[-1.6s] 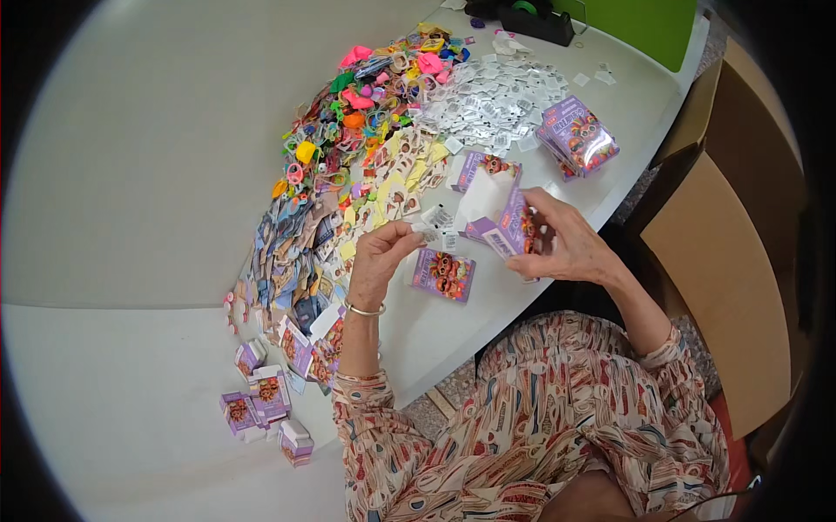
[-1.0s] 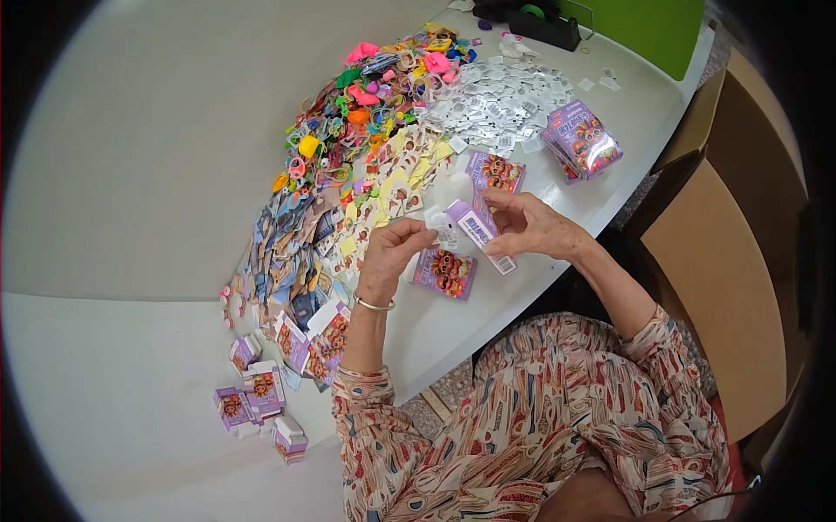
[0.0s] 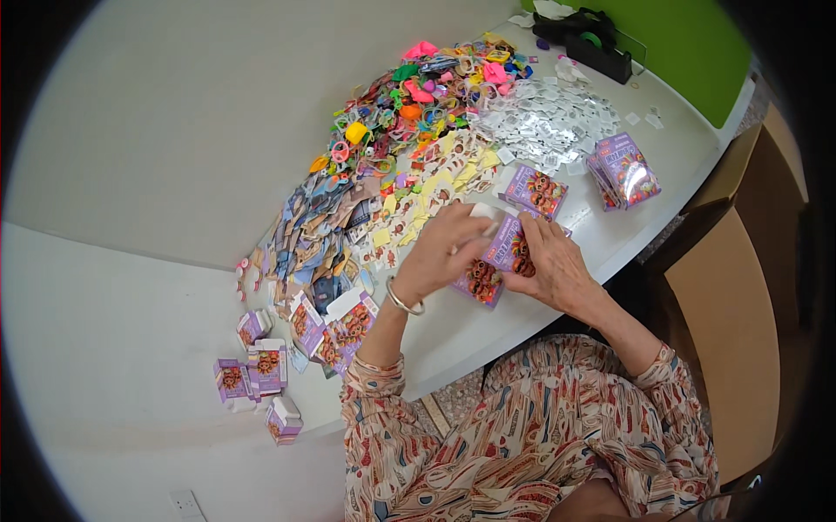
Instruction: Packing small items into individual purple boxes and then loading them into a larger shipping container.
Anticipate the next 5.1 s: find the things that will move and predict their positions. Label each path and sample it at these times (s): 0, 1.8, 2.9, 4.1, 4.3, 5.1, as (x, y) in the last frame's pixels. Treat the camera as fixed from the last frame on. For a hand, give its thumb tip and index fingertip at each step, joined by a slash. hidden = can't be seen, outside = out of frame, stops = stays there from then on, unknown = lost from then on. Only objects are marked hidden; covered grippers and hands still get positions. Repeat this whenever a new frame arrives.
red plastic toy stick: hidden (424, 149) (420, 167) (460, 167) (469, 168) (469, 168)
pink loop with orange and green charm: hidden (460, 198) (473, 210) (493, 216) (501, 224) (504, 218)
clear and green toy ring: hidden (428, 204) (433, 204) (466, 219) (481, 215) (483, 213)
left hand: (482, 242)/(486, 231) (428, 185)/(434, 173) (433, 187)/(435, 183) (466, 201)/(472, 180) (469, 198)/(481, 183) (468, 192)/(479, 176)
right hand: (510, 277)/(524, 214) (510, 272)/(533, 219) (510, 272)/(537, 220) (513, 277)/(537, 227) stops

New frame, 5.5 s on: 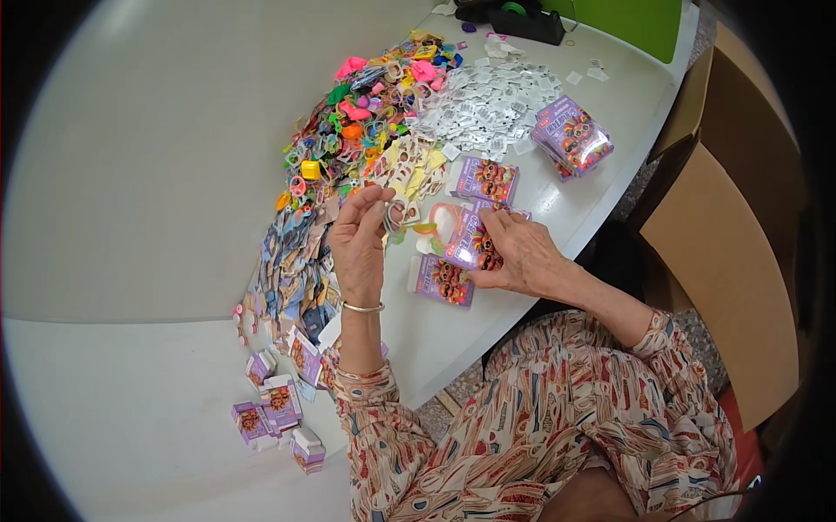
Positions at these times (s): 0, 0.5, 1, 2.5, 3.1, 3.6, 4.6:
purple printed box: (475, 238) (475, 243) (476, 240) (477, 244) (487, 248) (495, 247) (501, 252)
left hand: (379, 204)/(379, 187) (392, 211)/(395, 195) (407, 222)/(404, 205) (452, 235)/(458, 227) (447, 239)/(444, 222) (472, 246)/(482, 228) (477, 254)/(475, 238)
right hand: (476, 276)/(490, 221) (472, 282)/(482, 217) (475, 277)/(483, 210) (470, 277)/(477, 204) (490, 276)/(481, 211) (495, 277)/(487, 213) (504, 284)/(499, 212)

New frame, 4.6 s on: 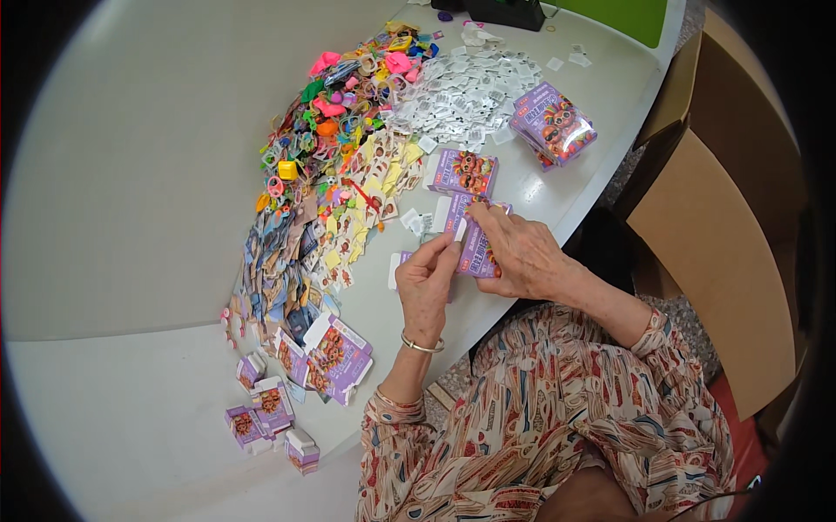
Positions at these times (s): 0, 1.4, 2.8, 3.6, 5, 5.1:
purple printed box: (481, 248) (555, 208) stops
purple printed box: (462, 214) (479, 227) (480, 241) (481, 238) (476, 234) (474, 235)
left hand: (456, 250)/(454, 233) (463, 232)/(449, 211) (452, 238)/(454, 226) (383, 193)/(367, 189) (348, 188)/(346, 179) (348, 192)/(343, 179)
right hand: (486, 280)/(477, 206) (499, 256)/(500, 185) (487, 267)/(481, 207) (482, 268)/(489, 205) (479, 263)/(486, 205) (477, 262)/(485, 204)

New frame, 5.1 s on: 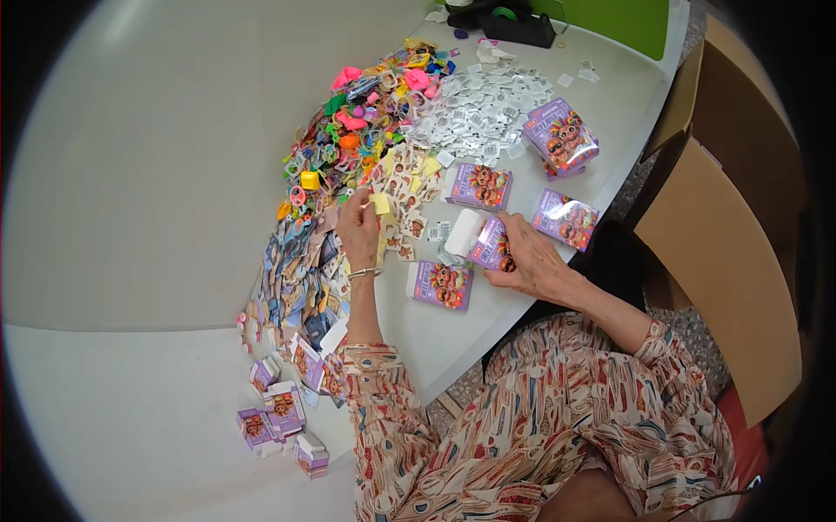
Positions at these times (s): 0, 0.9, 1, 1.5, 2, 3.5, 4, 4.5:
red plastic toy stick: (380, 202) (380, 202) (380, 202) (380, 202) (366, 211) (428, 252) (437, 262) hidden
left hand: (371, 201)/(367, 188) (412, 238)/(418, 229) (379, 223)/(386, 219) (372, 216)/(366, 222) (371, 230)/(365, 233) (420, 270)/(428, 258) (440, 267)/(447, 258) (462, 273)/(469, 258)

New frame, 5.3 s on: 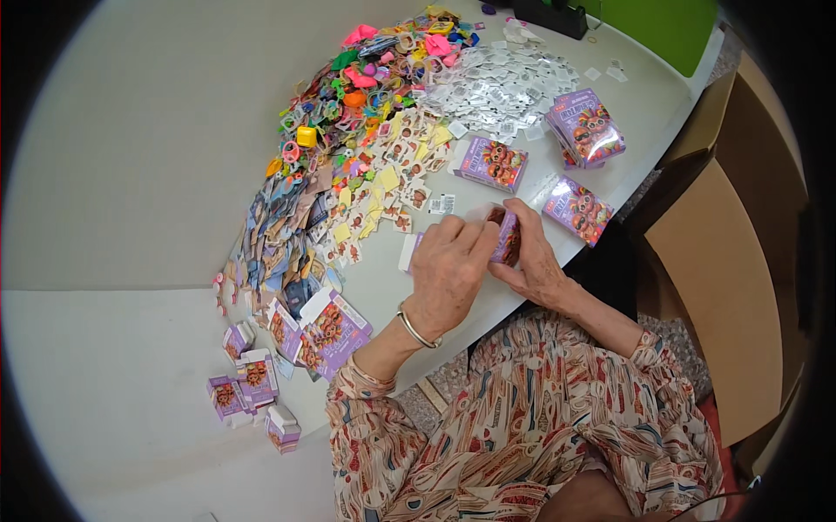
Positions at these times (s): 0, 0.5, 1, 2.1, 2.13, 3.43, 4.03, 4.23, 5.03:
purple printed box: (504, 236) (505, 240) (491, 239) (489, 233) (491, 233) (505, 253) (506, 256) stops
left hand: (478, 249)/(492, 226) (481, 250)/(500, 227) (347, 178)/(348, 173) (455, 219)/(454, 210) (452, 219)/(451, 210) (486, 251)/(486, 228) (490, 262)/(490, 237) (497, 263)/(496, 235) (491, 264)/(490, 246)
right hand: (494, 264)/(510, 203) (488, 267)/(507, 202) (491, 267)/(507, 207) (482, 264)/(501, 196) (483, 264)/(502, 195) (502, 274)/(508, 211) (501, 278)/(507, 211) stops

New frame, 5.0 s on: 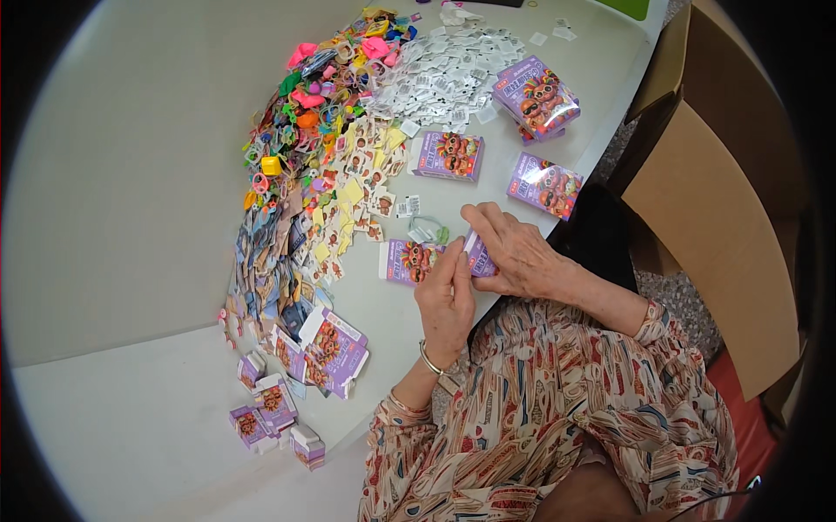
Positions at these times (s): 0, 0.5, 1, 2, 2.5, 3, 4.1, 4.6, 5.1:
purple printed box: (479, 254) (478, 256) (479, 256) (489, 246) (502, 225) (534, 189) (471, 157) stops
purple printed box: (448, 155) (448, 155) (448, 155) (448, 155) (448, 155) (448, 155) (473, 220) (481, 238) (491, 230)
left hand: (463, 260)/(460, 242) (457, 268)/(459, 244) (467, 271)/(464, 247) (476, 257)/(468, 230) (488, 226)/(477, 197) (521, 180)/(498, 157) (490, 251)/(483, 217) (458, 249)/(448, 223) (395, 212)/(391, 189)
right hand: (480, 277)/(469, 209) (481, 279)/(469, 215) (474, 280)/(471, 221) (484, 268)/(485, 211) (529, 248)/(557, 159) (539, 244)/(560, 162) (485, 251)/(484, 197) (485, 271)/(484, 202) (494, 264)/(497, 193)

